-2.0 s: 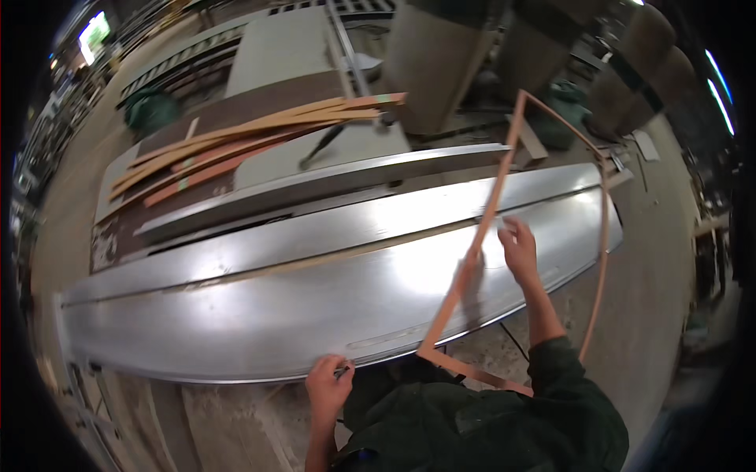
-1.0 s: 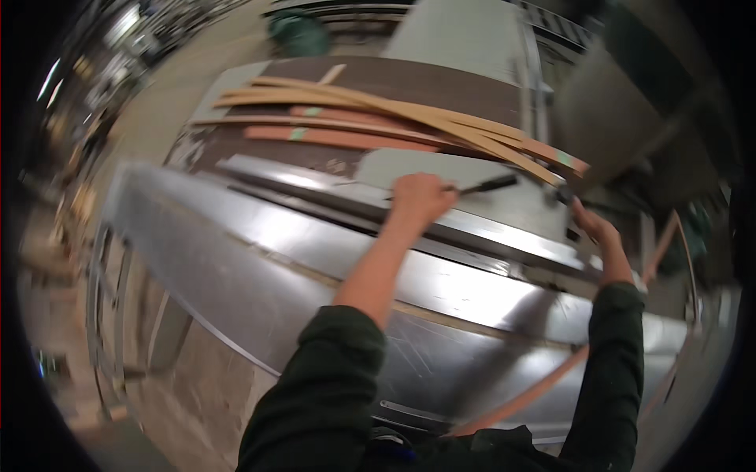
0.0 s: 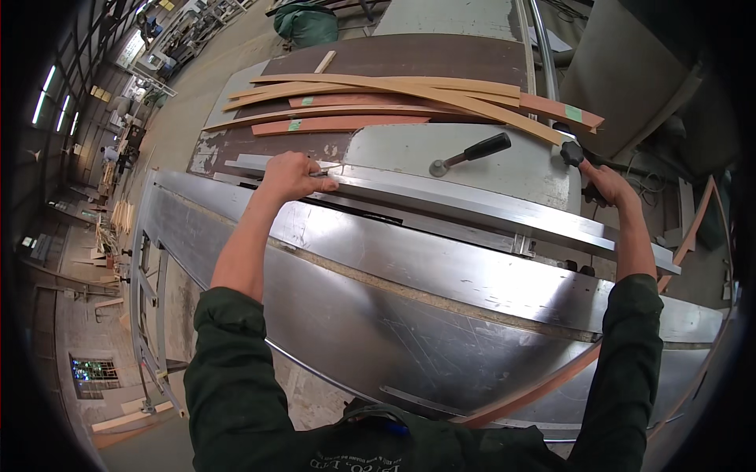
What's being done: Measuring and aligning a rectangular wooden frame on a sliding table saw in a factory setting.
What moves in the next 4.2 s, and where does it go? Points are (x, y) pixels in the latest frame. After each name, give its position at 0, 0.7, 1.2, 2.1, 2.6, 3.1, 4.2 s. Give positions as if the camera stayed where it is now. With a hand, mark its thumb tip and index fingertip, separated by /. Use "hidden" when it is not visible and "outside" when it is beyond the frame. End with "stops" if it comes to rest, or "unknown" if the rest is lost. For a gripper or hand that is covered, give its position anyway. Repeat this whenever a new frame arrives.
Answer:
right hand: (576, 155)/(586, 189) (576, 158)/(585, 195) (569, 158)/(584, 184) (571, 163)/(588, 181) (582, 178)/(580, 166) (591, 184)/(584, 168) (576, 174)/(589, 190)

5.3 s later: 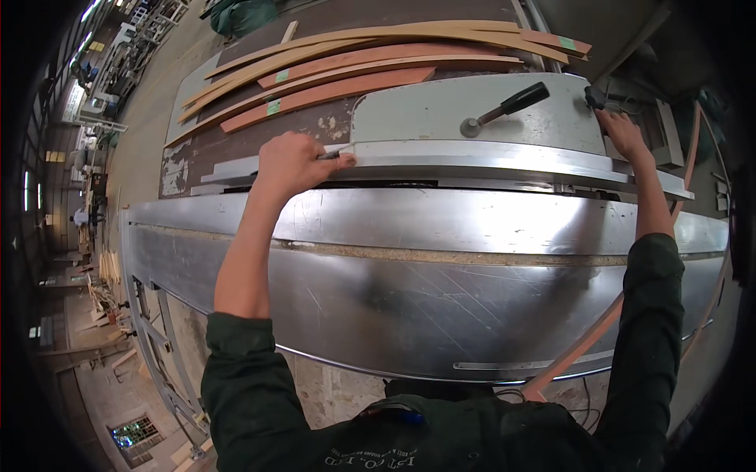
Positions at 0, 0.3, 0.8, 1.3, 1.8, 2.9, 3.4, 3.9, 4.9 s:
dark marker pen: (330, 155) (327, 157) (327, 161) (326, 160) (327, 163) (306, 171) (291, 169) (281, 174) (285, 184)
aluminium rip fence with grey base: (467, 157) (467, 158) (469, 158) (471, 159) (468, 163) (463, 173) (465, 179) (463, 177) (483, 177)
left hand: (354, 163)/(307, 174) (352, 163)/(308, 172) (349, 165)/(312, 171) (350, 163)/(311, 169) (348, 165)/(309, 177) (334, 175)/(307, 174) (317, 170)/(303, 173) (312, 179)/(296, 182) (306, 185)/(284, 177)
right hand: (605, 122)/(595, 106) (607, 125)/(595, 109) (603, 125)/(593, 111) (606, 124)/(594, 110) (610, 129)/(600, 112) (610, 123)/(613, 129) (614, 128)/(614, 130) (612, 130)/(609, 124) (595, 117)/(583, 132)

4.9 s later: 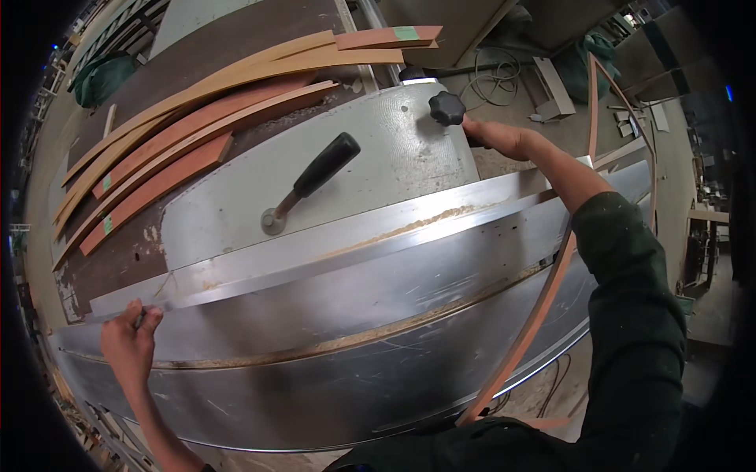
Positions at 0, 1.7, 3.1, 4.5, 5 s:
rectangular wooden frame: (562, 260) (538, 199) (389, 261) (365, 363) (326, 248)
dark marker pen: (139, 319) (428, 442) outside (429, 465) (347, 379)
aluminium rip fence with grey base: (319, 250) (222, 328) stops
left hand: (155, 314)/(137, 308) (448, 443)/(437, 440) outside (411, 468)/(421, 456) (347, 378)/(346, 372)
right hand: (457, 114)/(447, 132) (575, 380)/(573, 386) (529, 407)/(518, 413) (458, 244)/(460, 198) (483, 233)/(481, 191)

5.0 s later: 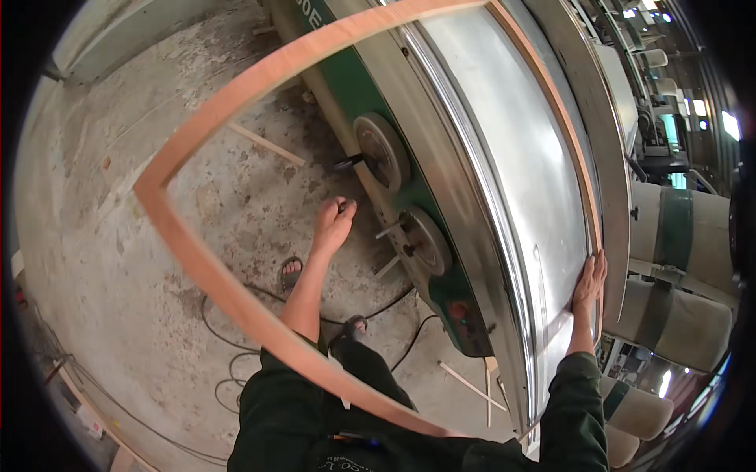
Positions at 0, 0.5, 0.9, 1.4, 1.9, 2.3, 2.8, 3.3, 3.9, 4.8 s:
dark marker pen: (343, 206) (333, 194) hidden hidden hidden hidden (320, 219) hidden hidden hidden
metal handwheel with black crank: (379, 151) (376, 158) (378, 165) (380, 163) (382, 172) (379, 160) (379, 160) (383, 173) stops
left hand: (353, 205)/(349, 204) (339, 156)/(342, 161) (376, 219)/(372, 205) (368, 213)/(356, 199) (381, 223)/(370, 202) (357, 195)/(348, 181) (354, 190)/(343, 172) (353, 192)/(344, 191) (338, 174)/(330, 173) (347, 183)/(340, 183)

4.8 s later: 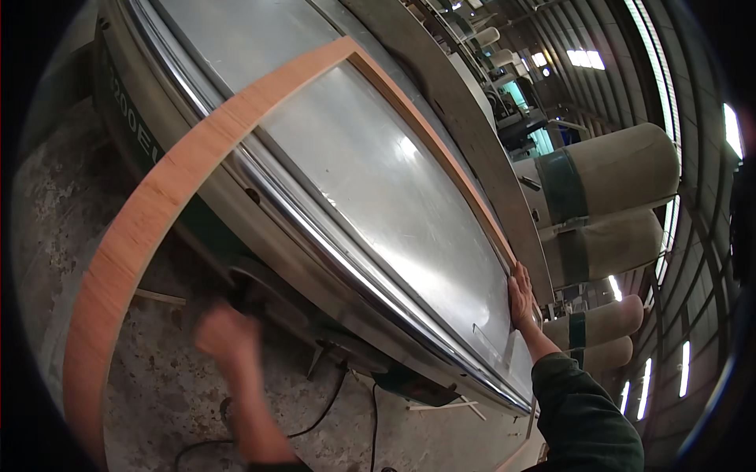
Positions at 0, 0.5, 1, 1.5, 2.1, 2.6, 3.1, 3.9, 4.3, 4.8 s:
rectangular wooden frame: (467, 189) (470, 223) (475, 252) (492, 261) (511, 284) (510, 306) (528, 335) (537, 332) (532, 326) (527, 316)
metal handwheel with black crank: (269, 297) (243, 287) hidden hidden hidden hidden hidden hidden hidden hidden
steel sliding saw table with crosscut fence: (372, 177) (372, 177) (372, 177) (497, 307) (510, 327) (533, 357) (549, 377) (486, 346) (490, 354) (498, 350)
left hand: (244, 323)/(237, 326) (210, 359)/(201, 360) outside/(367, 464) (429, 468)/outside (449, 471)/outside outside outside outside outside outside
right hand: (511, 283)/(515, 265) (494, 280)/(505, 261) (506, 341)/(515, 317) (520, 390)/(518, 411) (525, 394)/(521, 412) unknown

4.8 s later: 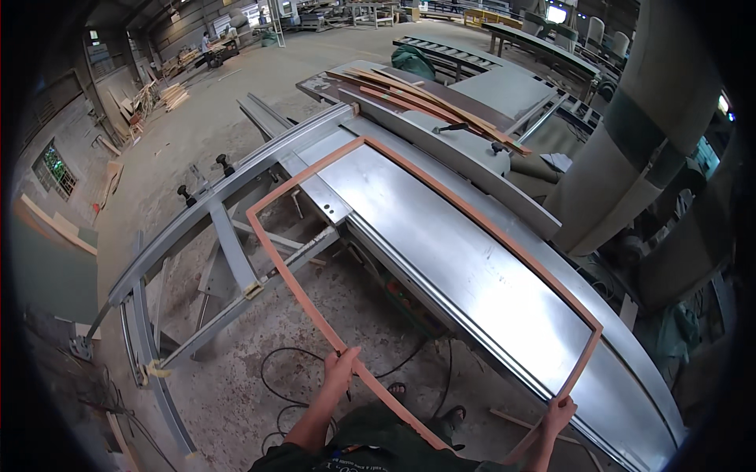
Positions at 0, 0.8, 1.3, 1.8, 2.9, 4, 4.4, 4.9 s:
rectangular wooden frame: (490, 228) (525, 230) (536, 235) (528, 227) (511, 201) (519, 209) (524, 221) (532, 232)
steel sliding saw table with crosscut fence: (484, 277) (508, 279) (520, 284) (499, 271) (454, 257) (450, 262) (446, 272) (463, 286)
left hand: (356, 347)/(353, 356) (384, 352)/(387, 367) (400, 372)/(401, 387) (380, 349)/(374, 363) (319, 276)/(301, 261) (360, 179)/(334, 153) (354, 176)/(332, 150) (345, 174)/(324, 156)
right hand: (555, 401)/(560, 401) (587, 396)/(586, 399) (598, 409)/(599, 410) (606, 403)/(611, 406) (518, 220)/(518, 214) (508, 237)/(524, 228) (503, 236)/(523, 224) (547, 276)/(561, 269)

